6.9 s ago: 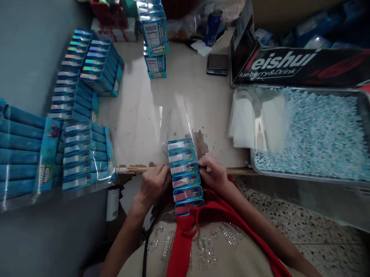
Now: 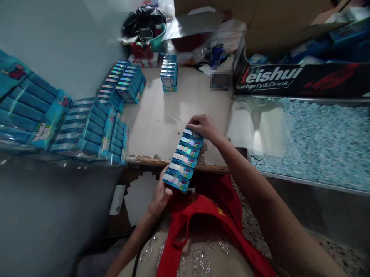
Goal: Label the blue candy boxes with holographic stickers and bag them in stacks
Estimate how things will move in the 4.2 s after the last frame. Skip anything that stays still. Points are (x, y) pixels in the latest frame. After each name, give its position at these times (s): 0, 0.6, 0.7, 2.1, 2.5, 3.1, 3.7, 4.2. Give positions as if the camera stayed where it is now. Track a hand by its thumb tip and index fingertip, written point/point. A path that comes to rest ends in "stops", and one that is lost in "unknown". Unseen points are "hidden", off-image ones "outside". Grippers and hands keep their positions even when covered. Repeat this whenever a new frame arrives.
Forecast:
tray of blue candy boxes: (184, 159) (189, 175) (188, 174) (188, 174) (186, 168) stops
clear plastic bag: (208, 123) (183, 118) (179, 112) (185, 122) (186, 119) (183, 127) (186, 129) (187, 142)
right hand: (189, 125)/(189, 126) (189, 121)/(192, 129) (193, 113)/(196, 121) (201, 141)/(200, 143) (199, 141)/(199, 146) (200, 153)/(198, 153) (199, 149)/(195, 149) (205, 170)/(200, 174)

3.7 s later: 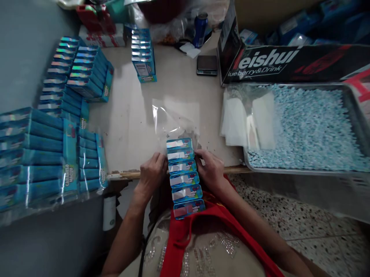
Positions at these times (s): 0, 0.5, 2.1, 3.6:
tray of blue candy boxes: (184, 177) (187, 179) (186, 150) outside
clear plastic bag: (178, 135) (181, 150) (185, 148) outside
left hand: (163, 160)/(165, 164) (174, 193)/(171, 199) (186, 186)/(184, 181) unknown
right hand: (196, 157)/(192, 156) (207, 183)/(202, 188) (203, 181)/(198, 174) (130, 209)/(120, 196)

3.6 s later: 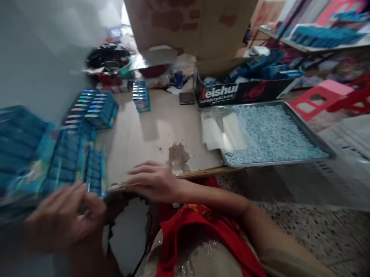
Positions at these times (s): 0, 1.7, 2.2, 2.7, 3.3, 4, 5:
tray of blue candy boxes: (141, 96) (176, 183) (179, 192) (179, 192) (179, 192) (176, 186) (171, 185)
clear plastic bag: hidden hidden (175, 129) (159, 138) (166, 141) (161, 136) (157, 147)

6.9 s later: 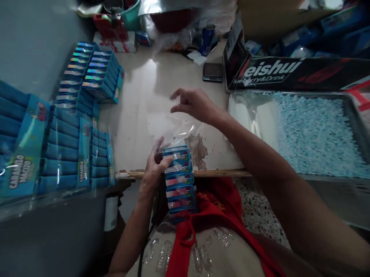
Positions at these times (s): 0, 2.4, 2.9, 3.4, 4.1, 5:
tray of blue candy boxes: (179, 182) hidden (183, 182) (184, 186) (184, 158) (184, 150)
clear plastic bag: (173, 131) (176, 129) (177, 139) (178, 151) (178, 138) (183, 146)
right hand: (167, 107)/(173, 102) (195, 158)/(196, 158) (203, 175)/(200, 159) (203, 211)/(195, 180) (192, 195)/(192, 147) (193, 183)/(198, 153)

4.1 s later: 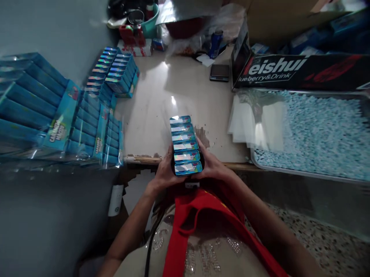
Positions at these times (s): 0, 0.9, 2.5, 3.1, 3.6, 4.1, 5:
tray of blue candy boxes: (185, 145) (186, 137) (186, 143) (184, 147) (153, 143) outside hidden
tray of blue candy boxes: (122, 74) (122, 74) (122, 74) (122, 74) (122, 74) (122, 74) (126, 65)
clear plastic bag: (181, 127) (185, 134) (186, 145) (184, 149) (159, 146) outside hidden
right hand: (190, 179)/(194, 135) (191, 167)/(199, 142) (196, 169)/(198, 155) (200, 172)/(199, 152) (172, 150)/(168, 124) outside (246, 140)/(249, 128)

